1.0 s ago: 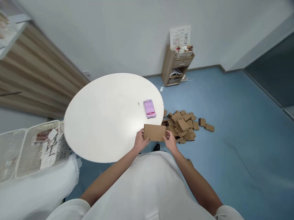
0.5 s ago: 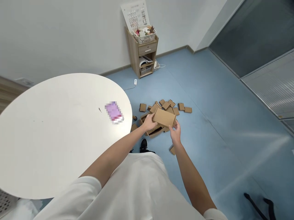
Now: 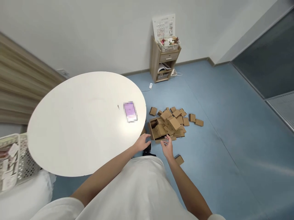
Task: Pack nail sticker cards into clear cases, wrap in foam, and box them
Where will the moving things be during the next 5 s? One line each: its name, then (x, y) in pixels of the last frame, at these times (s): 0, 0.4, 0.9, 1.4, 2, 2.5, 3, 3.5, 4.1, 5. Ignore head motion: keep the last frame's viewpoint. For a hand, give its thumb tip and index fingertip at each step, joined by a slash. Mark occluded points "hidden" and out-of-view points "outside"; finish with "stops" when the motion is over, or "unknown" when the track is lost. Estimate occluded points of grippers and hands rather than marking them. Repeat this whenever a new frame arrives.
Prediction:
nail sticker card with dark designs: hidden hidden hidden hidden hidden outside outside outside outside (6, 202)
left hand: (150, 142)/(151, 136) (120, 149)/(121, 143) (70, 177)/(73, 169) (54, 187)/(56, 180) outside/(1, 219) outside (6, 165)/(11, 161) (13, 160)/(15, 157) outside (41, 195)/(46, 180)
right hand: (162, 142)/(167, 135) (131, 146)/(133, 140) (83, 169)/(88, 162) (68, 171)/(74, 167) (30, 191)/(33, 185) (7, 178)/(12, 171) (13, 153)/(11, 150) (16, 153)/(12, 146) outside (40, 188)/(49, 182)

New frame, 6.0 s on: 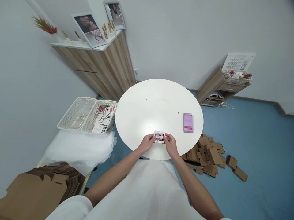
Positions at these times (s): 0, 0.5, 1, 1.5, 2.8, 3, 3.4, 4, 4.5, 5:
nail sticker card with dark designs: (159, 137) (159, 137) (142, 131) (127, 132) (126, 124) stops
left hand: (157, 137)/(157, 134) (157, 144)/(157, 130) (140, 137)/(139, 126) (126, 137)/(125, 129) (123, 134)/(123, 125) (123, 134)/(123, 125) (123, 135)/(122, 127) (125, 143)/(125, 139) (108, 150)/(110, 145) (78, 155)/(81, 149)
right hand: (164, 136)/(163, 135) (164, 137)/(163, 134) (146, 137)/(148, 127) (130, 137)/(131, 128) (126, 132)/(132, 125) (126, 133)/(132, 125) (124, 136)/(131, 127) (133, 145)/(135, 137) (131, 148)/(130, 141) (107, 153)/(105, 149)

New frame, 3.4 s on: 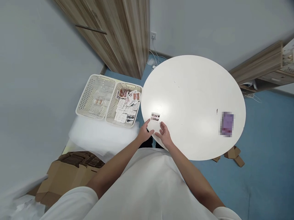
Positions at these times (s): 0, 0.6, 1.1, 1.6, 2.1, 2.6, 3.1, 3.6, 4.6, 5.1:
clear plastic hinged case: hidden hidden hidden hidden hidden (109, 92) (108, 94) (100, 108) (156, 152) (188, 145)
left hand: (153, 131)/(150, 120) (157, 141)/(155, 135) (143, 149)/(142, 142) (114, 154)/(114, 146) (105, 117)/(104, 112) (110, 95)/(105, 89) (109, 97)/(103, 90) (100, 111)/(99, 107) (152, 147)/(150, 141) (185, 140)/(180, 135)
right hand: (156, 134)/(162, 122) (165, 143)/(165, 133) (161, 144)/(159, 136) (140, 151)/(136, 144) (115, 112)/(113, 106) (113, 92)/(112, 88) (111, 92)/(111, 91) (100, 106)/(100, 100) (161, 155)/(163, 147) (194, 147)/(193, 141)

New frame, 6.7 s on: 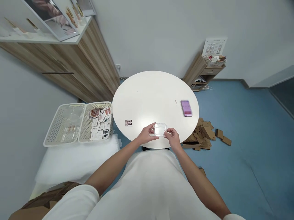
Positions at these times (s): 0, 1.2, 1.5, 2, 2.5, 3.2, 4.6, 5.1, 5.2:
nail sticker card with dark designs: (129, 122) (129, 122) (129, 122) (129, 122) (129, 122) (129, 122) (130, 125) (147, 129) (152, 130)
left hand: (158, 139)/(156, 123) (154, 142)/(154, 127) (156, 141)/(155, 126) (159, 137)/(156, 125) (158, 132)/(154, 121) (158, 132)/(154, 123) (128, 130)/(128, 121) (144, 134)/(144, 124) (149, 135)/(150, 125)
right hand: (166, 133)/(167, 131) (162, 137)/(163, 131) (165, 126)/(164, 123) (163, 134)/(163, 125) (162, 131)/(163, 122) (163, 130)/(164, 121) (134, 128)/(134, 120) (151, 133)/(151, 123) (156, 134)/(156, 124)

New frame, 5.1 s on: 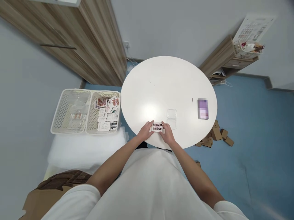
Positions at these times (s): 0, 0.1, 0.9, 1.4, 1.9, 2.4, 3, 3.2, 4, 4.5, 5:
nail sticker card with dark designs: (158, 127) (163, 129) (171, 124) (171, 124) (170, 129) (167, 138) (171, 135) (176, 135) (173, 130) (142, 118) (132, 108)
clear plastic hinged case: (171, 123) (171, 123) (171, 123) (172, 124) (171, 129) (167, 137) (171, 136) (176, 135) (173, 130) (142, 118) (131, 107)
left hand: (153, 132)/(155, 121) (159, 134)/(161, 123) (167, 129)/(168, 119) (167, 128)/(165, 123) (166, 130)/(164, 127) (161, 137)/(161, 132) (165, 136)/(165, 132) (172, 138)/(171, 133) (170, 135)/(165, 129) (142, 124)/(137, 118) (131, 112)/(128, 108)
right hand: (161, 132)/(162, 122) (166, 134)/(167, 123) (173, 129)/(173, 120) (175, 127)/(174, 120) (179, 126)/(176, 123) (176, 134)/(174, 130) (177, 140)/(178, 133) (181, 140)/(181, 133) (176, 132)/(177, 128) (146, 122)/(148, 116) (133, 113)/(136, 107)

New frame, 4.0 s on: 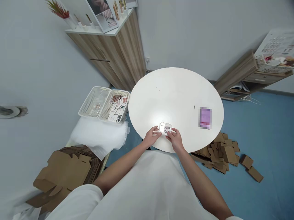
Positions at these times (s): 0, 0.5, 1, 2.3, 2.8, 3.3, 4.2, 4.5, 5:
nail sticker card with dark designs: (165, 129) (142, 115) (136, 106) stops
clear plastic hinged case: (165, 129) (142, 115) (136, 105) stops
white foam sheet: (99, 136) (99, 136) (99, 136) (99, 136) (99, 136) (99, 136) (99, 136) (95, 135) (92, 138)
left hand: (162, 133)/(159, 127) (141, 119)/(138, 115) (135, 109)/(133, 106) (138, 130)/(137, 126) (128, 139)/(128, 135) (110, 144)/(110, 139) (111, 138)/(108, 136) (107, 138)/(106, 135) (106, 140)/(106, 137)
right hand: (168, 132)/(171, 129) (144, 119)/(148, 114) (137, 110)/(140, 106) (143, 131)/(147, 123) (144, 132)/(146, 126) unknown

